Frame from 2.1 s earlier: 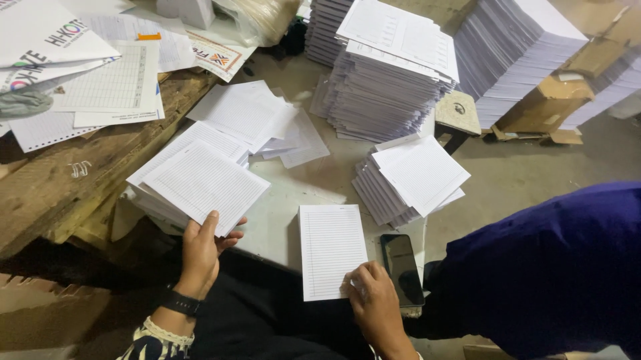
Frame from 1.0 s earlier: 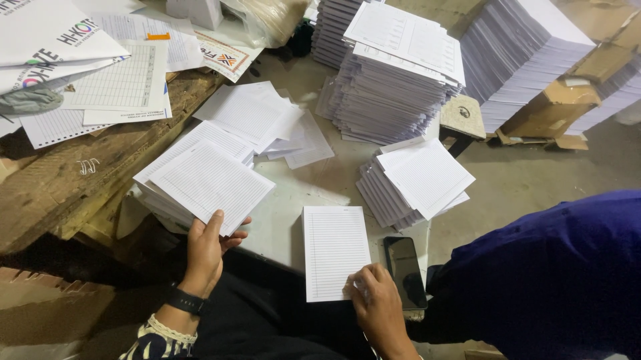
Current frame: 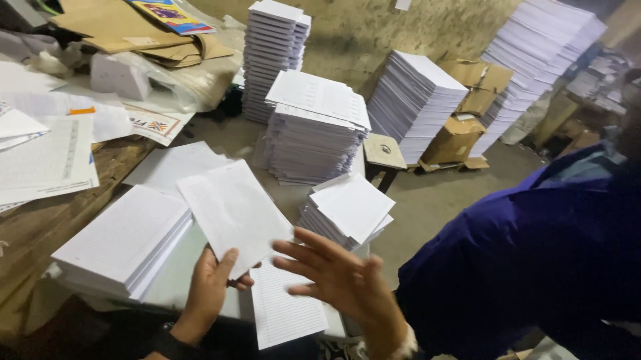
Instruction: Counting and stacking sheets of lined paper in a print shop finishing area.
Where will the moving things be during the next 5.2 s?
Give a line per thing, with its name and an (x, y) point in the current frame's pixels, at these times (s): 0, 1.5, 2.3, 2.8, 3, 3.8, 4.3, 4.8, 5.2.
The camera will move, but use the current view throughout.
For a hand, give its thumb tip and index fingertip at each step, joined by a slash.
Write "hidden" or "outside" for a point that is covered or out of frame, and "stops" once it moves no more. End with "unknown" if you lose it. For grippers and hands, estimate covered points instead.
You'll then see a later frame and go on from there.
thin bundle of lined sheets: (235, 215) (279, 244) (280, 248) (285, 249) (290, 252) (297, 257) (292, 271) (297, 267) (301, 275)
left hand: (235, 252)/(239, 243) (270, 277)/(275, 265) (271, 279)/(275, 264) (278, 284)/(281, 275) (285, 290)/(286, 279) (262, 265)/(255, 257) (266, 271)/(258, 265) (268, 267)/(261, 260) (267, 278)/(264, 266)
right hand: (365, 257)/(292, 236) outside outside (317, 287)/(308, 274) (309, 284)/(301, 274) (322, 267)/(325, 253) (309, 278)/(314, 266) (321, 277)/(324, 260) (399, 266)/(395, 227)

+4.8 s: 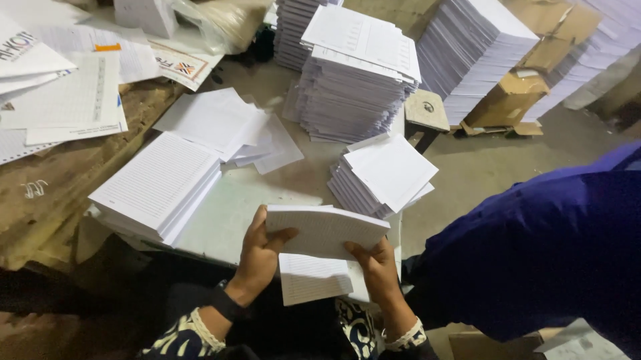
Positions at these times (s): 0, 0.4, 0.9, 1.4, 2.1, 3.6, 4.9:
thin bundle of lined sheets: (324, 232) (330, 239) (319, 248) (383, 212) (455, 214) (464, 184) (460, 142)
left hand: (294, 230)/(287, 222) (292, 240)/(290, 227) (288, 246)/(286, 236) (289, 235)/(290, 225) (363, 182)/(347, 177) (320, 196)/(308, 187) (223, 260)/(230, 252)
right hand: (349, 245)/(353, 227) (443, 248)/(442, 202) (372, 240)/(373, 227) (404, 236)/(407, 231) (464, 244)/(463, 245) (471, 218)/(462, 216) (494, 207)/(531, 187)

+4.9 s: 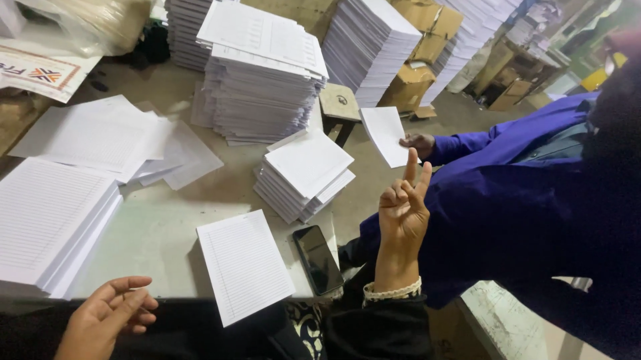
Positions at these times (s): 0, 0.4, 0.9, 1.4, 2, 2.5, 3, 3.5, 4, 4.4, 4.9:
left hand: (140, 296)/(148, 285) (116, 305)/(123, 295) (172, 299)/(175, 287) (232, 324)/(207, 292) (235, 325)/(209, 295) (234, 325)/(210, 296) (228, 313)/(229, 309) (231, 316)/(230, 312) (251, 263)/(248, 259) (258, 249)/(256, 248) (259, 251)/(255, 249)
right hand: (403, 188)/(429, 167) (376, 211)/(393, 178) (289, 306)/(290, 268) (278, 299)/(285, 263) (280, 295)/(286, 262) (281, 294)/(286, 262) (283, 295)/(284, 266) (283, 292)/(286, 280) (283, 293)/(285, 283) (283, 292)/(287, 285) (282, 292)/(294, 299)

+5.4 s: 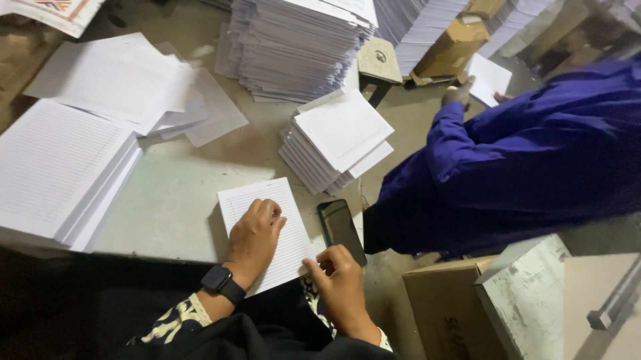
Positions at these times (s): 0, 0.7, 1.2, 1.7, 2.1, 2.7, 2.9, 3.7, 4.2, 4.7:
left hand: (283, 220)/(278, 215) (273, 212)/(273, 213) (277, 214)/(276, 213) (277, 214)/(276, 212) (276, 215)/(275, 213) (270, 210)/(272, 214) (270, 210)/(272, 213) (269, 212)/(272, 209) (283, 213)/(268, 202) (286, 216)/(266, 204)
right hand: (306, 261)/(318, 269) (301, 265)/(316, 275) (309, 262)/(311, 251) (306, 262)/(310, 246) (309, 260)/(313, 264) (305, 264)/(318, 272) (301, 269)/(316, 275) (298, 278)/(302, 280) (299, 274)/(313, 276) (302, 272)/(319, 274)

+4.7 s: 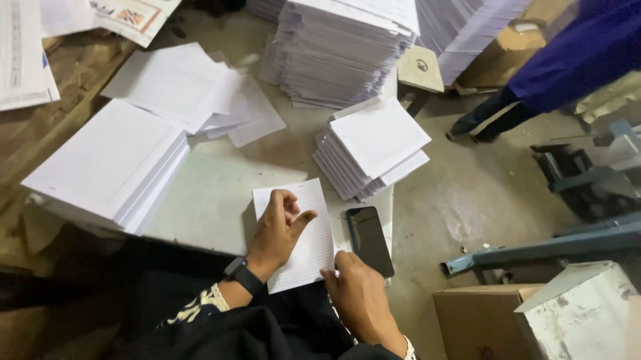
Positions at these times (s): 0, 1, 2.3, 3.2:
left hand: (313, 216)/(295, 203) (318, 221)/(293, 197) (311, 222)/(271, 175) (309, 219)/(295, 205)
right hand: (326, 272)/(342, 276) (322, 277)/(335, 282) (323, 276)/(338, 287) (324, 277)/(330, 288)

